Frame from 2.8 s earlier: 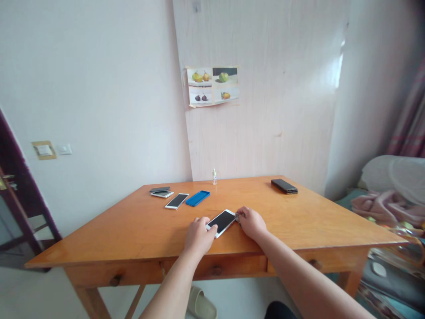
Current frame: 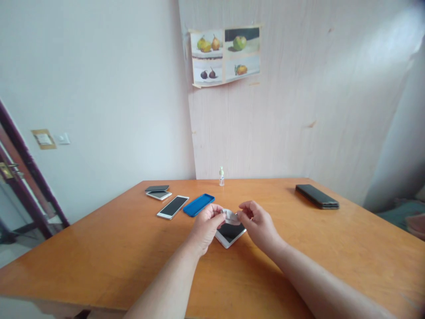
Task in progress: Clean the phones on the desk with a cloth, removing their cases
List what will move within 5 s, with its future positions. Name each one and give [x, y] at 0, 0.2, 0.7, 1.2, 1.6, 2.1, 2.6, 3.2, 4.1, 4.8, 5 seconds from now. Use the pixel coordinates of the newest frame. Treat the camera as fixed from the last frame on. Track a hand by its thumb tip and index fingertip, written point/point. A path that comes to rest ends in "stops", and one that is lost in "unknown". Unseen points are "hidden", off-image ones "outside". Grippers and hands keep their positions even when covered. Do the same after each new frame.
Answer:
small grey cleaning cloth: [230, 217] [229, 217] [238, 222] [241, 225] [240, 220] [238, 218] [239, 215] [242, 217] [245, 223] [242, 227] [228, 233]
left hand: [228, 215]/[224, 214] [229, 216]/[224, 215] [224, 216]/[220, 216] [233, 252]/[226, 226] [234, 251]/[226, 221] [233, 246]/[221, 217] [235, 246]/[222, 217] [237, 247]/[224, 228] [232, 246]/[225, 230] stops
right hand: [238, 213]/[239, 212] [235, 216]/[233, 217] [239, 220]/[243, 223] [245, 225]/[239, 228] [240, 224]/[238, 223] [238, 223]/[236, 216] [238, 222]/[236, 214] [243, 226]/[240, 217] [247, 233]/[243, 225] [243, 232]/[240, 233] [235, 240]/[229, 239]

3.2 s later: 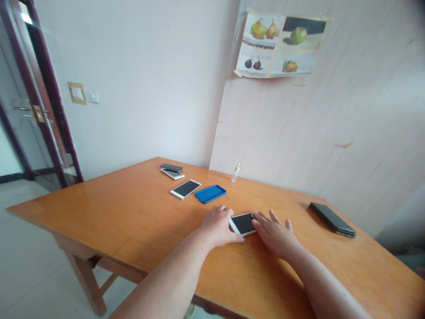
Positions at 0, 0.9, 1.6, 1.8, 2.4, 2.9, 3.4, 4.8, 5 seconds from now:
small grey cleaning cloth: [254, 216] [257, 223] [254, 225] [241, 227] [244, 223] [241, 221] [234, 224] [242, 219] [235, 222]
right hand: [253, 225]/[250, 216] [257, 233]/[252, 224] [256, 231]/[250, 231] [248, 236]/[239, 233] [249, 231]/[243, 225] [246, 229]/[240, 220] [241, 230]/[234, 220] [246, 225]/[241, 217] [244, 225]/[237, 219]

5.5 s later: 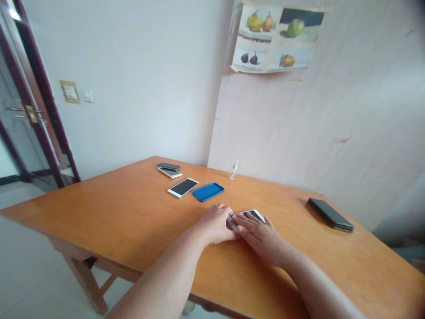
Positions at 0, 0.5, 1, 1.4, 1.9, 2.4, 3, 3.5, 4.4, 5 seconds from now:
small grey cleaning cloth: [232, 222] [234, 224] [239, 225] [243, 225] [244, 227] [243, 225] [235, 225] [234, 222] [253, 215] [243, 215]
right hand: [242, 227]/[234, 218] [245, 231]/[236, 222] [247, 240]/[238, 227] [252, 240]/[241, 229] [253, 241]/[241, 232] [252, 240]/[241, 229] [244, 233]/[235, 225] [243, 227]/[234, 221] [252, 219]/[250, 213] [247, 222]/[243, 214]

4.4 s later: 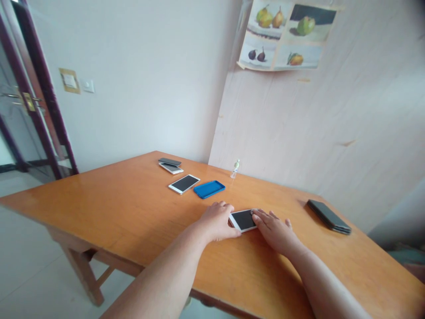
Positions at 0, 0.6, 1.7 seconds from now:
small grey cleaning cloth: [253, 214] [244, 214] [239, 215]
right hand: [253, 218]/[250, 211] [247, 221]/[243, 213] [243, 221]/[238, 213]

